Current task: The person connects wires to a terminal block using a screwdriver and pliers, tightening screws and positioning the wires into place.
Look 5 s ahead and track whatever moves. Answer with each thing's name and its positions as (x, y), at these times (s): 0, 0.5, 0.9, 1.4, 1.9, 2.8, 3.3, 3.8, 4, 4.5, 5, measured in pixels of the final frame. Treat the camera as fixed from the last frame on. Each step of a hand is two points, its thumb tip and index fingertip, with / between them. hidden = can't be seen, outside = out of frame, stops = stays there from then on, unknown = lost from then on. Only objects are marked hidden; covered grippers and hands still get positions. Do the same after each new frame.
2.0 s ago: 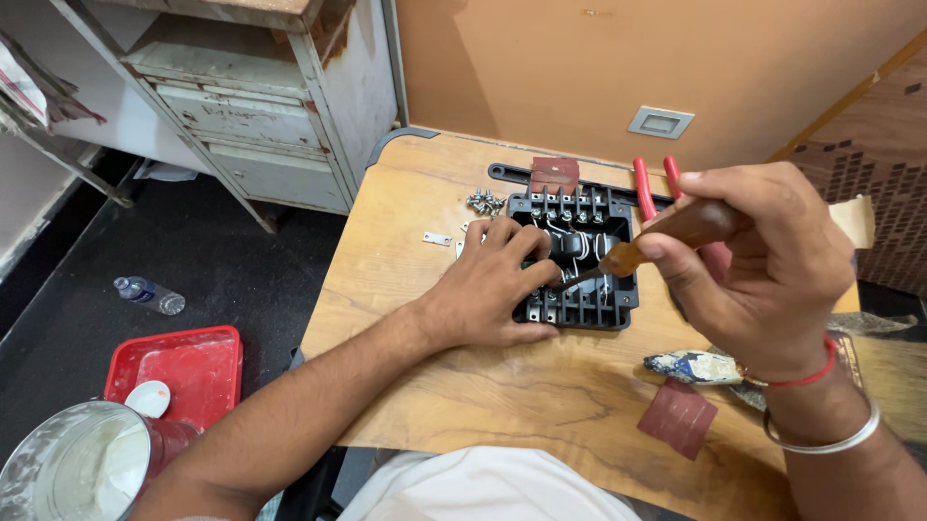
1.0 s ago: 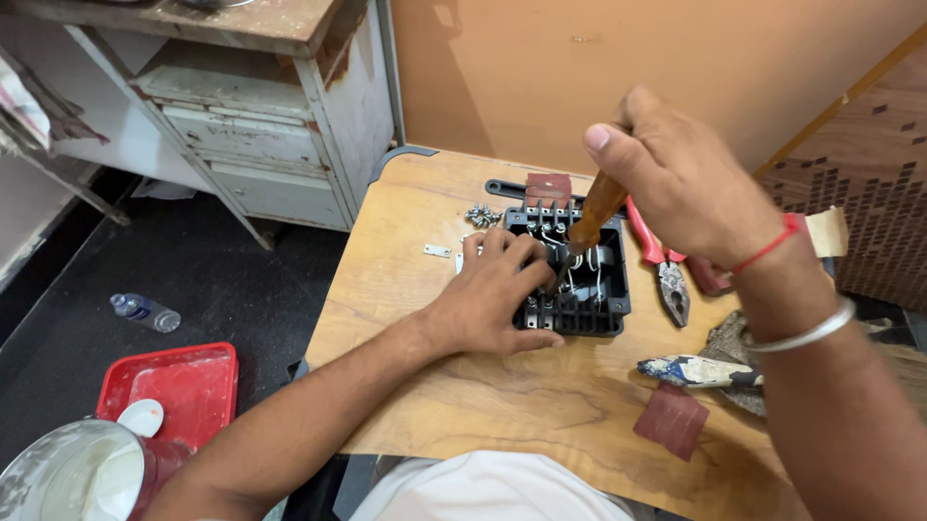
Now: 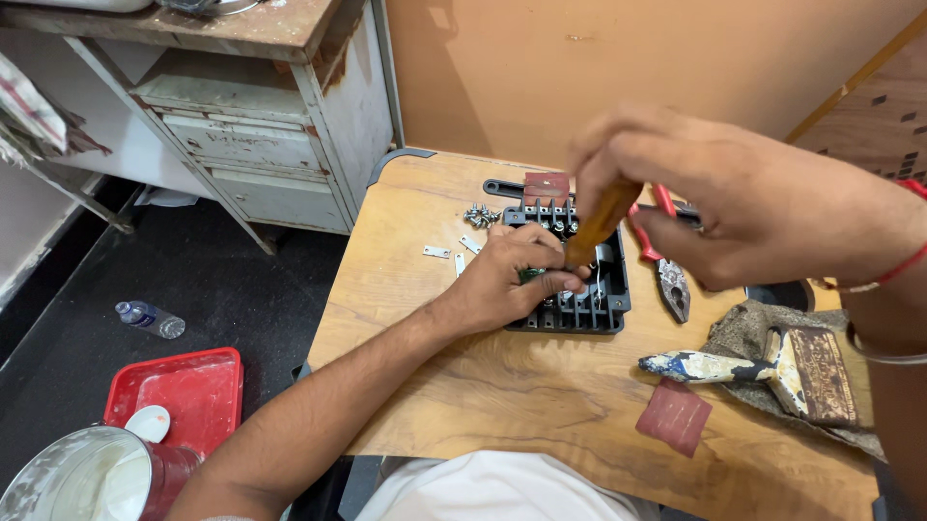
amber-handled screwdriver: (587, 239) (591, 237) (591, 251) (546, 223) (499, 190) (503, 199) (537, 214) (571, 236) (572, 238) (595, 244) (601, 248)
left hand: (579, 291)/(571, 283) (572, 279)/(579, 271) (577, 299)/(574, 274) (559, 278)/(556, 257) (530, 243)/(527, 231) (534, 250)/(525, 239) (557, 268)/(555, 249) (576, 287)/(559, 271) (576, 288)/(562, 271) (583, 293)/(576, 279) (583, 293)/(582, 285)
right hand: (621, 231)/(586, 210) (620, 240)/(581, 204) (573, 232)/(585, 180) (615, 221)/(601, 214) (554, 298)/(562, 274) (558, 305)/(572, 273) (603, 202)/(609, 163) (574, 208)/(595, 144) (583, 212)/(598, 157) (610, 217)/(646, 179) (613, 226)/(655, 189)

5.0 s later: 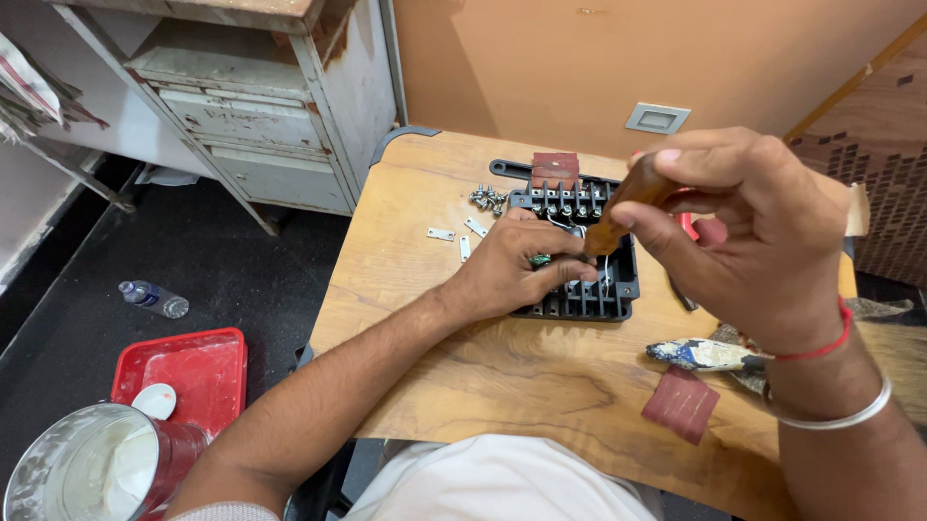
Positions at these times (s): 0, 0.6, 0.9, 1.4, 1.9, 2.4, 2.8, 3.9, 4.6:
amber-handled screwdriver: (608, 230) (588, 254) (591, 250) (585, 225) (593, 227) (602, 232) (598, 239) (622, 278) (703, 196)
left hand: (588, 278)/(587, 270) (580, 291)/(579, 282) (582, 288)/(580, 274) (586, 281)/(563, 262) (587, 273)/(563, 256) (553, 317)/(534, 276) (559, 319)/(535, 279) (570, 346)/(546, 302) (547, 293)/(544, 279)
right hand: (623, 207)/(670, 166) (596, 273)/(632, 218) (606, 261)/(631, 208) (605, 182)/(613, 156) (584, 188)/(629, 133) (661, 221)/(619, 200) (590, 239)/(600, 186) (636, 295)/(652, 245) (782, 142)/(807, 130)

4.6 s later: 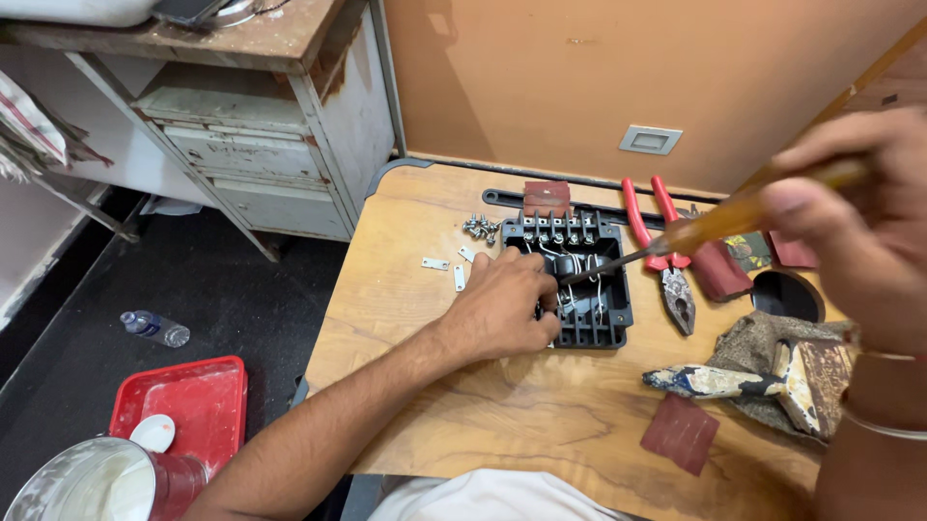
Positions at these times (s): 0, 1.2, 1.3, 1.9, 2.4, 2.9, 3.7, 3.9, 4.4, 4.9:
amber-handled screwdriver: (692, 234) (707, 274) (708, 275) (657, 278) (624, 288) (591, 272) (707, 252) (698, 259) (694, 268) (662, 277)
left hand: (544, 326)/(542, 311) (547, 327)/(530, 322) (548, 326)/(535, 321) (546, 300)/(530, 304) (531, 333)/(538, 308) (539, 326)/(539, 310) (549, 311)/(535, 309) (553, 307)/(539, 306) (552, 306)/(543, 301) (538, 308)/(543, 308)
right hand: (766, 185)/(792, 172) (771, 238)/(804, 226) (774, 243)/(798, 218) (691, 255)/(720, 233) (643, 269)/(670, 238) (582, 232)/(617, 196) (741, 197)/(775, 177) (724, 206)/(759, 186) (703, 221)/(745, 192) (670, 234)/(708, 206)

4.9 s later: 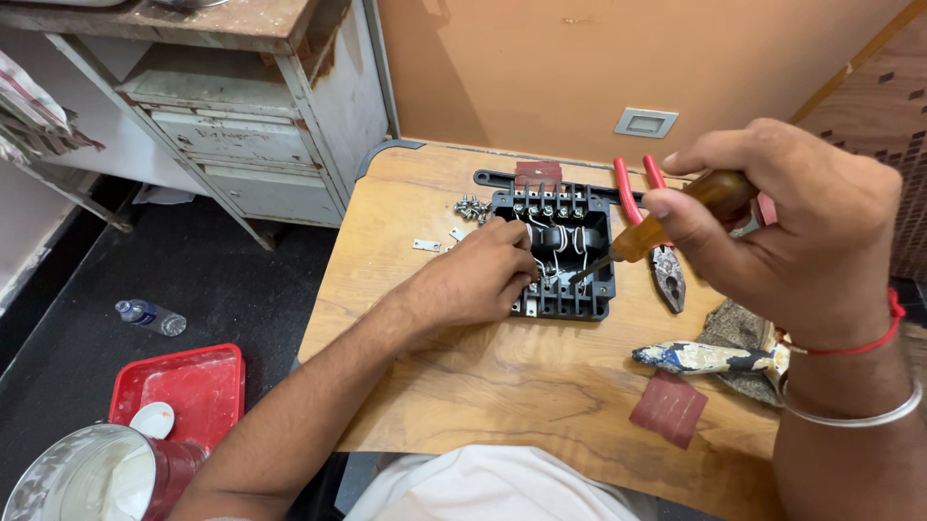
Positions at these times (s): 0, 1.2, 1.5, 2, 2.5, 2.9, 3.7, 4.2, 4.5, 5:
amber-handled screwdriver: (642, 237) (576, 245) (567, 232) (569, 222) (565, 227) (561, 225) (570, 251) (577, 263) (584, 258) (656, 241)
left hand: (525, 282)/(530, 282) (513, 296)/(532, 280) (517, 281)/(541, 265) (548, 273)/(528, 263) (559, 286)/(528, 277) (548, 268)/(528, 265) (556, 283)/(538, 269) (561, 291)/(514, 288) (568, 282)/(514, 284) (524, 290)/(523, 283)
right hand: (649, 193)/(686, 163) (571, 198)/(585, 183) (597, 217)/(556, 162) (578, 195)/(615, 156) (552, 206)/(573, 132) (602, 227)/(561, 178) (618, 257)/(573, 231) (625, 273)/(581, 265) (641, 266)/(605, 246) (720, 241)/(715, 209)

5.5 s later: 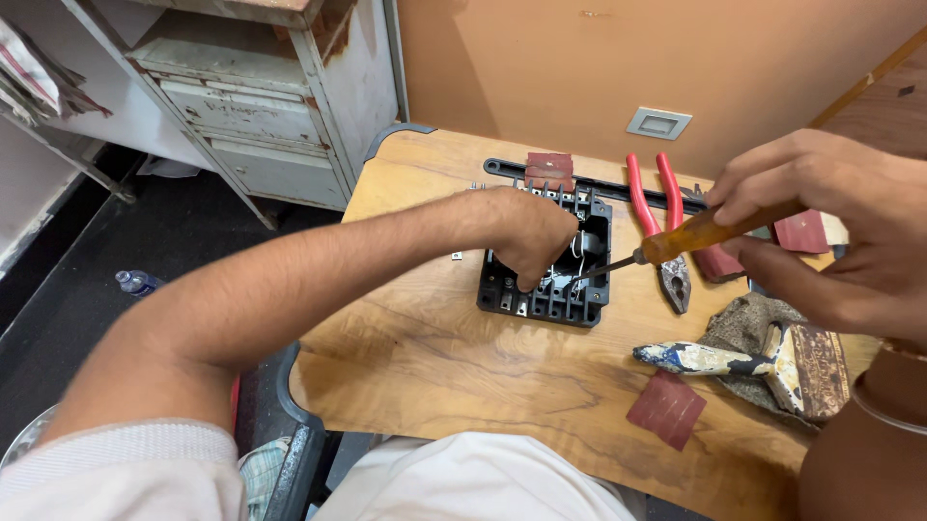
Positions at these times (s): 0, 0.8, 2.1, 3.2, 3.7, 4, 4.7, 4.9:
amber-handled screwdriver: (676, 242) (666, 246) (624, 241) (603, 233) (607, 219) (603, 221) (576, 232) (559, 234)
left hand: (517, 286)/(525, 269) (471, 199)/(470, 199) (448, 200)/(456, 187) (463, 201)/(468, 194) (456, 211)/(462, 194) (457, 199)/(459, 189) (485, 222)/(480, 196) (494, 327)/(501, 261)
right hand: (733, 244)/(733, 211) (723, 244)/(725, 210) (668, 235)/(667, 183) (638, 216)/(650, 146) (649, 207)/(679, 126) (641, 208)/(667, 130) (607, 217)/(625, 147) (581, 226)/(583, 161)

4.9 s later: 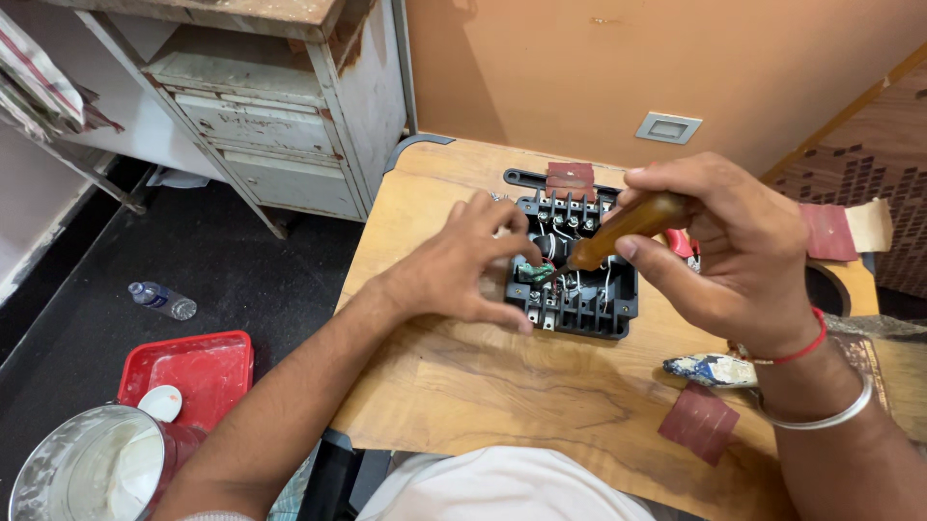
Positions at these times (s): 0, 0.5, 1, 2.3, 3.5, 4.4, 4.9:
amber-handled screwdriver: (600, 246) (596, 248) (559, 246) (567, 240) (562, 235) (558, 239) (568, 248)
left hand: (523, 338)/(527, 270) (525, 329)/(533, 272) (520, 332)/(532, 280) (554, 279)/(565, 273) (556, 291)/(542, 276) (553, 298)/(564, 262) (563, 296)/(571, 241)
right hand: (622, 237)/(627, 172) (625, 235)/(632, 162) (582, 223)/(560, 189) (625, 207)/(572, 159) (571, 233)/(551, 166) (590, 226)/(544, 192) (563, 238)/(563, 176)

